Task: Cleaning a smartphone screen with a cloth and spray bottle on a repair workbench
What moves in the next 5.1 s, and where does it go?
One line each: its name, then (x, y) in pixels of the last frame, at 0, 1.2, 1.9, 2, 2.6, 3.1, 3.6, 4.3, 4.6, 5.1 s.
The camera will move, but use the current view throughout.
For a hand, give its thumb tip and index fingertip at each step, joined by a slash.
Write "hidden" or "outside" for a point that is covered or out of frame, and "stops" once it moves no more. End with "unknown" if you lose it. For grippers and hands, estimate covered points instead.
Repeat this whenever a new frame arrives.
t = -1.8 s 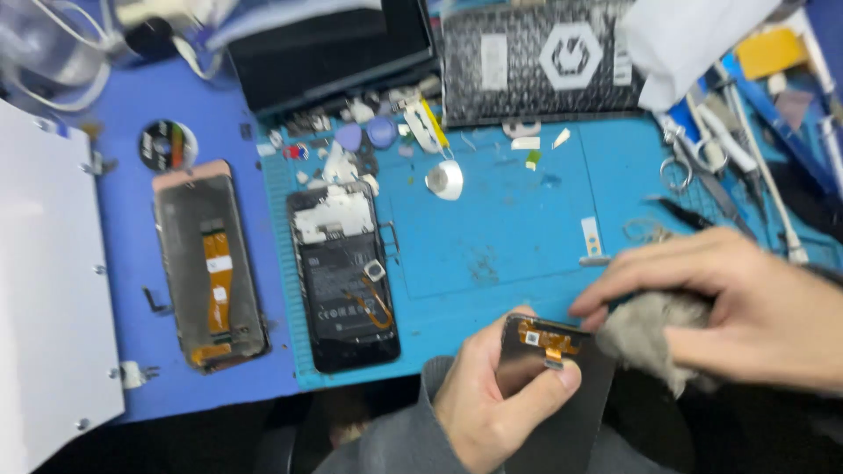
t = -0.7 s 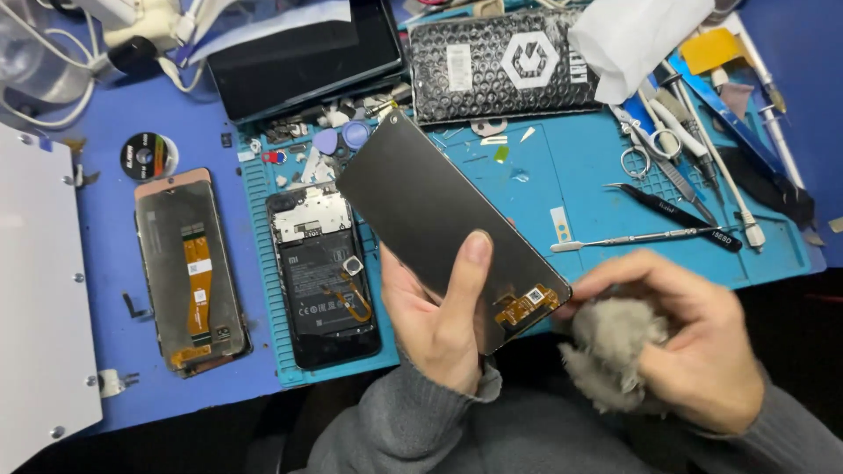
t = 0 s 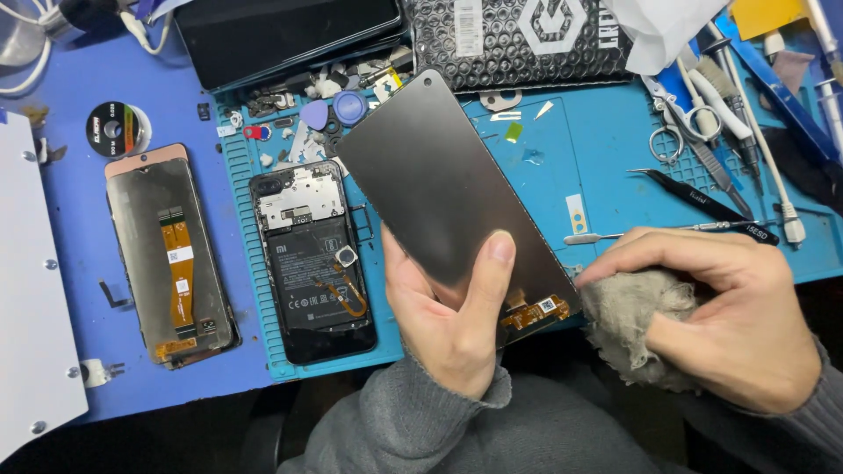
black smartphone display panel: (458, 211) (434, 214) (453, 251) (422, 238) (431, 240) (421, 237) (420, 232) (424, 220) (433, 220) (427, 223)
grey cleaning cloth: (636, 325) (606, 315) (570, 275) (568, 291) (564, 276) (563, 286) (571, 292) (608, 312) (610, 304) (587, 316)
left hand: (502, 237)/(431, 167) (490, 247)/(396, 179) (492, 268)/(399, 194) (469, 252)/(372, 197) (480, 258)/(382, 198) (471, 255)/(370, 203) (470, 252)/(384, 185) (457, 239)/(375, 173) (472, 244)/(387, 172) (471, 244)/(383, 171)
right hand: (613, 300)/(588, 285) (607, 295)/(571, 269) (581, 277)/(545, 252) (570, 281)/(538, 263) (577, 279)/(537, 252) (569, 281)/(536, 260) (578, 293)/(537, 265) (599, 275)/(621, 251) (595, 238)/(587, 222) (580, 282)/(564, 269)

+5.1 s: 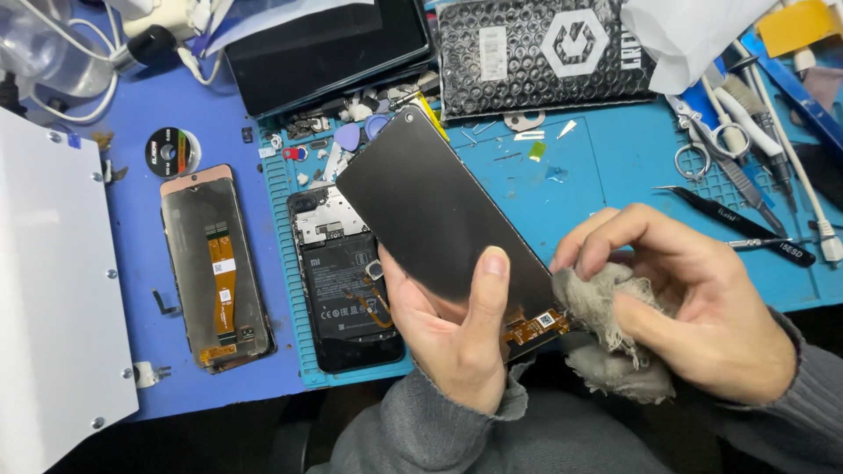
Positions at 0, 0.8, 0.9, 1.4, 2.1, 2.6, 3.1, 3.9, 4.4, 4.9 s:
black smartphone display panel: (452, 234) (475, 257) (472, 256) (495, 260) (526, 273) (504, 260) (486, 250) (487, 256) (470, 250) (514, 274)
grey cleaning cloth: (611, 327) (608, 307) (607, 309) (608, 294) (619, 279) (603, 283) (596, 296) (589, 292) (579, 285) (595, 236)
left hand: (495, 254)/(411, 185) (511, 267)/(427, 195) (511, 268)/(422, 196) (541, 272)/(460, 206) (560, 278)/(497, 217) (550, 277)/(489, 211) (540, 270)/(480, 212) (543, 279)/(487, 217) (534, 277)/(475, 216) (561, 293)/(504, 227)
right hand: (604, 293)/(588, 279) (611, 298)/(562, 295) (611, 297)/(563, 297) (609, 280)/(578, 270) (605, 269)/(584, 259) (596, 270)/(576, 256) (589, 276)/(566, 268) (581, 268)/(568, 257) (580, 272)/(562, 256) (585, 242)/(570, 224)

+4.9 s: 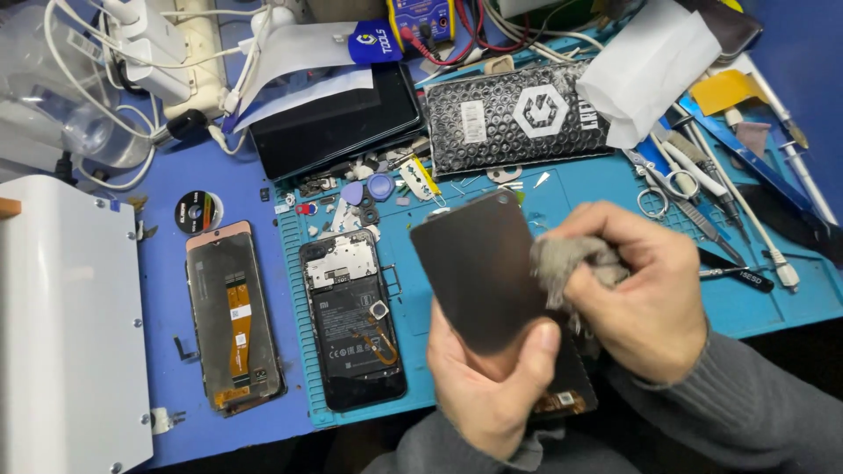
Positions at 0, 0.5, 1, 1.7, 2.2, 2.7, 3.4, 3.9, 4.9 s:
black smartphone display panel: (502, 305) (509, 307) (454, 277) (491, 289) (516, 343) (523, 355) (533, 365) (521, 360) (493, 340)
grey cleaning cloth: (574, 270) (581, 265) (597, 372) (600, 319) (614, 331) (605, 333) (586, 300) (578, 302) (563, 314)
left hand: (543, 321)/(491, 264) (548, 326)/(495, 266) (480, 282)/(426, 230) (544, 329)/(462, 255) (500, 287)/(469, 271) (517, 287)/(514, 282) (529, 297)/(517, 278) (524, 297)/(521, 281) (504, 286)/(505, 265)
right hand: (566, 276)/(551, 260) (565, 275)/(553, 255) (592, 396)/(575, 400) (605, 317)/(568, 299) (607, 332)/(565, 325) (603, 327)/(574, 322) (579, 299)/(559, 285) (570, 297)/(550, 283) (552, 301)/(540, 288)

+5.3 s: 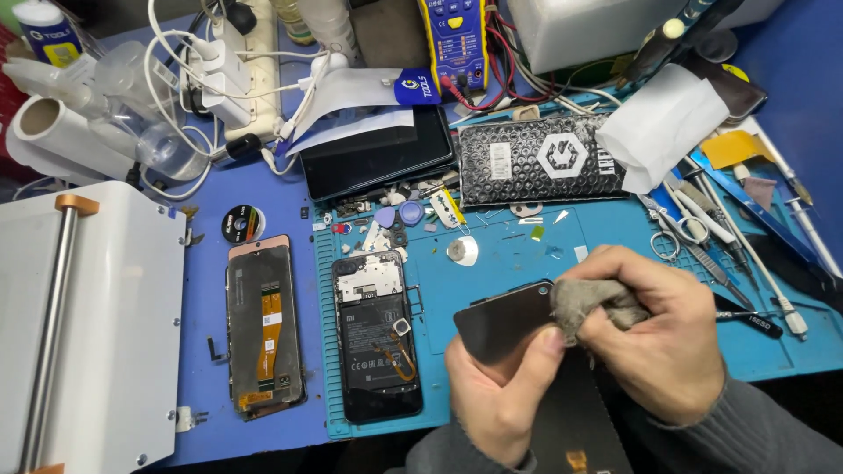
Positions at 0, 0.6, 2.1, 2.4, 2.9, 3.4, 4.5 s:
black smartphone display panel: (547, 399) (511, 368) (548, 398) (555, 403) (541, 398) (553, 407) (540, 386)
grey cleaning cloth: (595, 305) (578, 345) (605, 334) (609, 307) (595, 304) (600, 306) (611, 330)
left hand: (541, 325)/(540, 300) (525, 317)/(527, 302) (563, 334)/(561, 304) (566, 334)/(566, 304) (554, 337)/(553, 308) (573, 349)/(568, 319) (568, 344)/(566, 319)
right hand: (571, 320)/(561, 303) (571, 337)/(558, 322) (585, 303)/(572, 297) (585, 297)/(575, 293) (591, 308)/(564, 298) (587, 296)/(566, 294) (613, 323)/(586, 308)

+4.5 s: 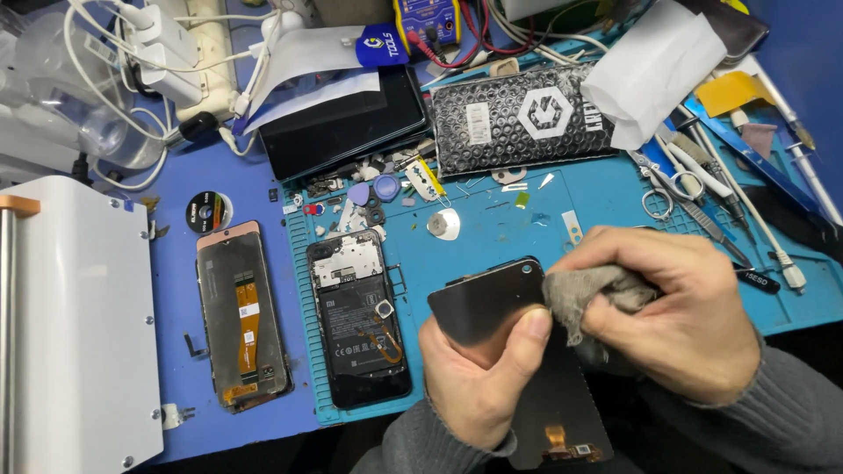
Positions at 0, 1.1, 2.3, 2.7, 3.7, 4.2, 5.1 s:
black smartphone display panel: (520, 363) (452, 323) (546, 401) (543, 385) (528, 435) (544, 471) outside
grey cleaning cloth: (593, 298) (624, 395) (647, 301) (621, 316) (585, 356) (580, 380) (592, 380)
left hand: (547, 318)/(545, 290) (410, 264)/(408, 288) (580, 349)/(575, 326) (550, 357)/(549, 341) (538, 377)/(482, 418) (548, 399)/(503, 442) (569, 410)/(523, 450)
right hand: (596, 290)/(567, 277) (608, 411)/(593, 424) (642, 286)/(603, 285) (611, 305)/(591, 320) (557, 351)/(540, 355) (561, 365)/(545, 372) (574, 377)/(560, 381)

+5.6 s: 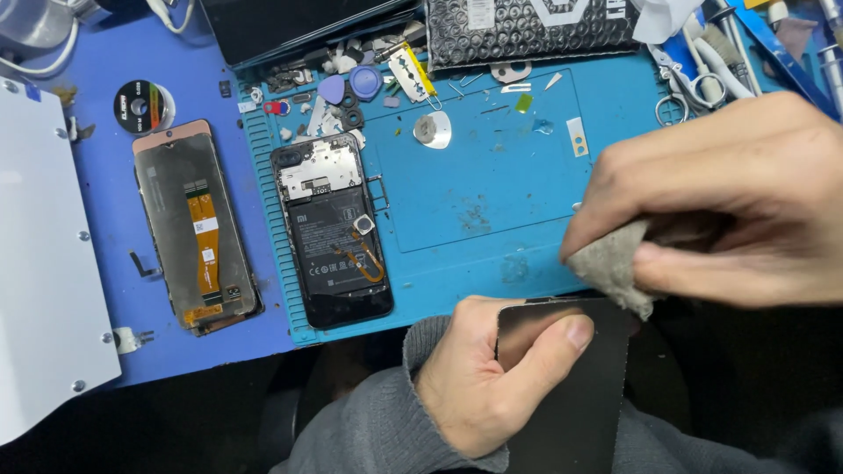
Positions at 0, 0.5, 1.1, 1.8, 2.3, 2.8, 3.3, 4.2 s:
black smartphone display panel: (564, 408) (561, 414) (573, 410) (569, 413) (577, 414) (559, 396) (567, 401) (479, 262)
grey cleaning cloth: (622, 263) (579, 295) (566, 297) (562, 299) (569, 299) (742, 168) (603, 299) (674, 359)
left hand: (583, 320)/(519, 361) (585, 326)/(530, 365) (589, 326)/(526, 359) (582, 331)/(517, 366) (595, 335)/(522, 366) (573, 317)/(617, 317) (578, 323)/(521, 360) (372, 234)/(410, 212)
right hand: (604, 244)/(577, 269) (566, 285)/(546, 297) (560, 283)/(547, 292) (565, 287)/(544, 295) (574, 288)/(556, 295) (693, 182)/(647, 158) (608, 274)/(579, 293) (683, 329)/(606, 266)

